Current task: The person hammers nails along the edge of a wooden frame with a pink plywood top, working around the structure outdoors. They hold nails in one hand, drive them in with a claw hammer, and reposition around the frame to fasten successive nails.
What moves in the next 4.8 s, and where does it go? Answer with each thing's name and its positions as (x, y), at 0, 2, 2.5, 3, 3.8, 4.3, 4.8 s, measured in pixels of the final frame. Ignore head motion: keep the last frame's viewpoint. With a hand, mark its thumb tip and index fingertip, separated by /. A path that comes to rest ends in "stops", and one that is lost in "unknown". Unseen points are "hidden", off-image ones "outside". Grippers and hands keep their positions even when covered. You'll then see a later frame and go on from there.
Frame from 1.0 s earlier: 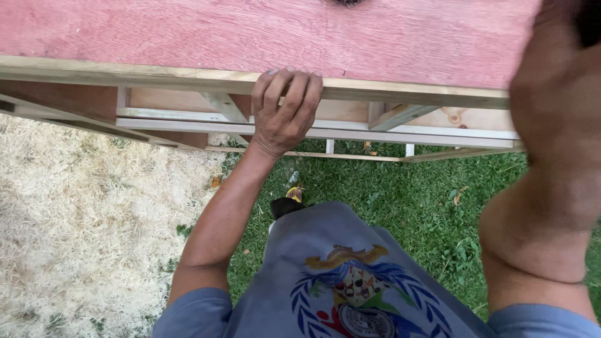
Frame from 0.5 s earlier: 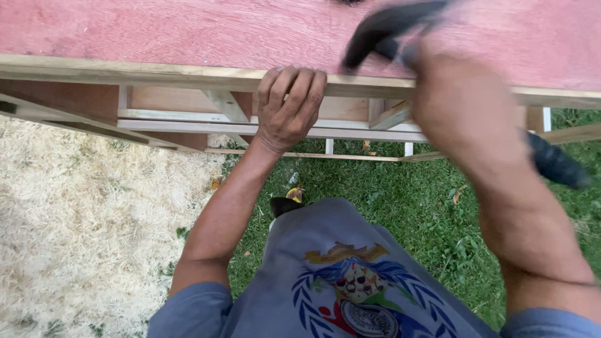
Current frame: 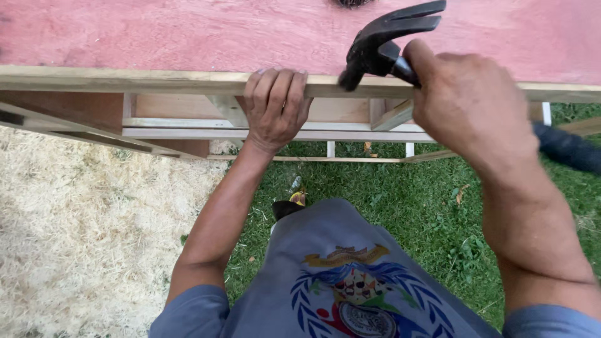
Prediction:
claw hammer with black handle: (409, 71) (485, 54) (483, 51) (535, 46) (496, 64) (529, 63) (522, 57)
right hand: (421, 75)/(421, 59) (462, 23)/(468, 31) (456, 27)/(464, 32) (501, 47)/(524, 26) (491, 64)/(510, 54) (480, 75)/(519, 59) (484, 66)/(516, 67)

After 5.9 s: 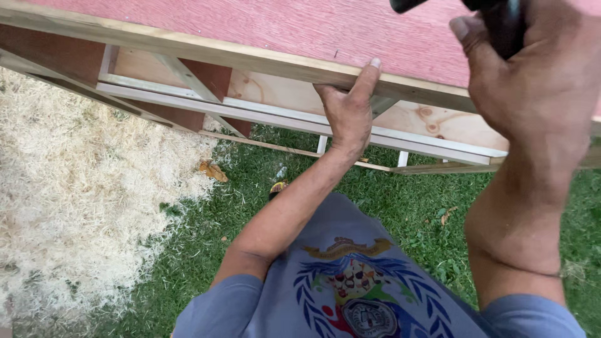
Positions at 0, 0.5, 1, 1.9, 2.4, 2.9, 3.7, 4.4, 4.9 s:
claw hammer with black handle: (505, 33) (581, 128) outside outside outside outside outside outside outside
left hand: (374, 68)/(342, 58) (529, 122)/(509, 125) outside outside outside outside outside outside (490, 91)/(476, 74)
right hand: (452, 43)/(477, 34) (542, 105)/(568, 114) outside outside outside outside outside outside outside

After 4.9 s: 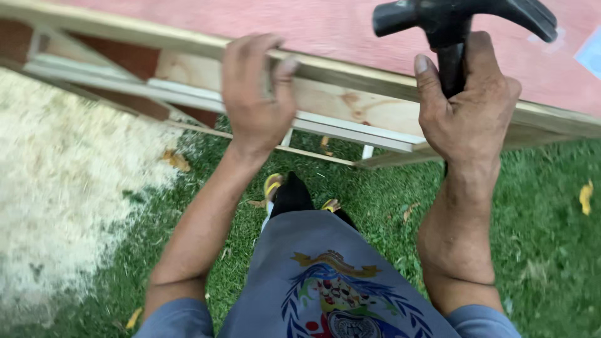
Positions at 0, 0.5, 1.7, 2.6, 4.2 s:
claw hammer with black handle: (452, 80) (207, 11) outside (188, 12) (251, 20)
left hand: (291, 51)/(274, 34) (201, 25)/(176, 43) (205, 25)/(193, 38) (205, 24)/(191, 36) outside
right hand: (422, 57)/(446, 58) (194, 14)/outside outside (193, 4)/outside outside

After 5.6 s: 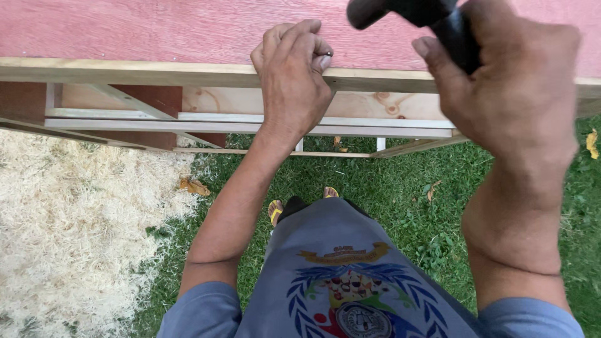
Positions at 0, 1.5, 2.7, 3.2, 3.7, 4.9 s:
claw hammer with black handle: (460, 47) (386, 59) (406, 17) (338, 48) (459, 40) (476, 49)
left hand: (321, 58)/(323, 52) (321, 89)/(298, 59) (300, 81)/(270, 64) (228, 17)/outside outside outside
right hand: (420, 49)/(444, 29) (400, 46)/(400, 30) (379, 30)/(380, 9) (358, 51)/(352, 27) (428, 10)/(439, 16) (456, 21)/(464, 20)

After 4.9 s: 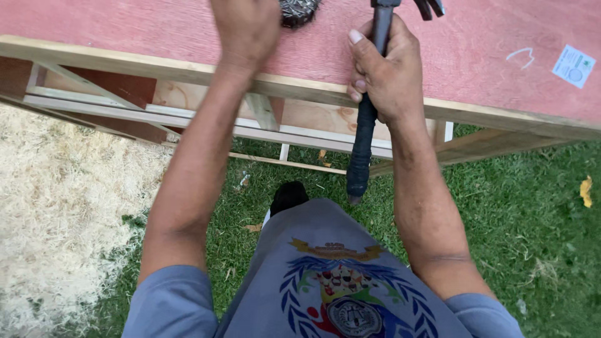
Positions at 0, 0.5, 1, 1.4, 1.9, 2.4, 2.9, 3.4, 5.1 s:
claw hammer with black handle: (375, 66) (377, 69) (388, 73) (438, 75) (407, 63) (477, 67) (401, 59) (351, 89) (401, 84)
right hand: (352, 37)/(363, 38) (353, 39)/(364, 38) (358, 68)/(383, 64) (394, 87)/(416, 76) (359, 56)/(379, 51) (375, 69)/(379, 56) (385, 82)/(388, 83) (361, 92)/(363, 78) (385, 48)/(396, 42)

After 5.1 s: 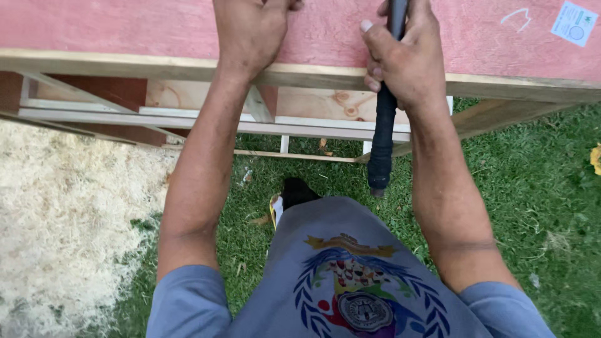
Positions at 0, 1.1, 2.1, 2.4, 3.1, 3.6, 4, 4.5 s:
claw hammer with black handle: (391, 61) (543, 85) (534, 71) (424, 84) (554, 77) (444, 80) (478, 88) (546, 96)
small steel nail: hidden hidden hidden hidden hidden hidden (384, 33) (426, 61)
left hand: outside (357, 57)/(353, 58) (356, 64)/(352, 63) outside outside (309, 6)/(317, 1) (379, 33)/(387, 27) (419, 58)/(424, 60)
right hand: (370, 24)/(381, 16) (497, 88)/(514, 86) (482, 92)/(490, 86) (443, 93)/(443, 89) (473, 85)/(467, 66) (435, 90)/(444, 74) (469, 95)/(480, 88) (529, 92)/(551, 91)

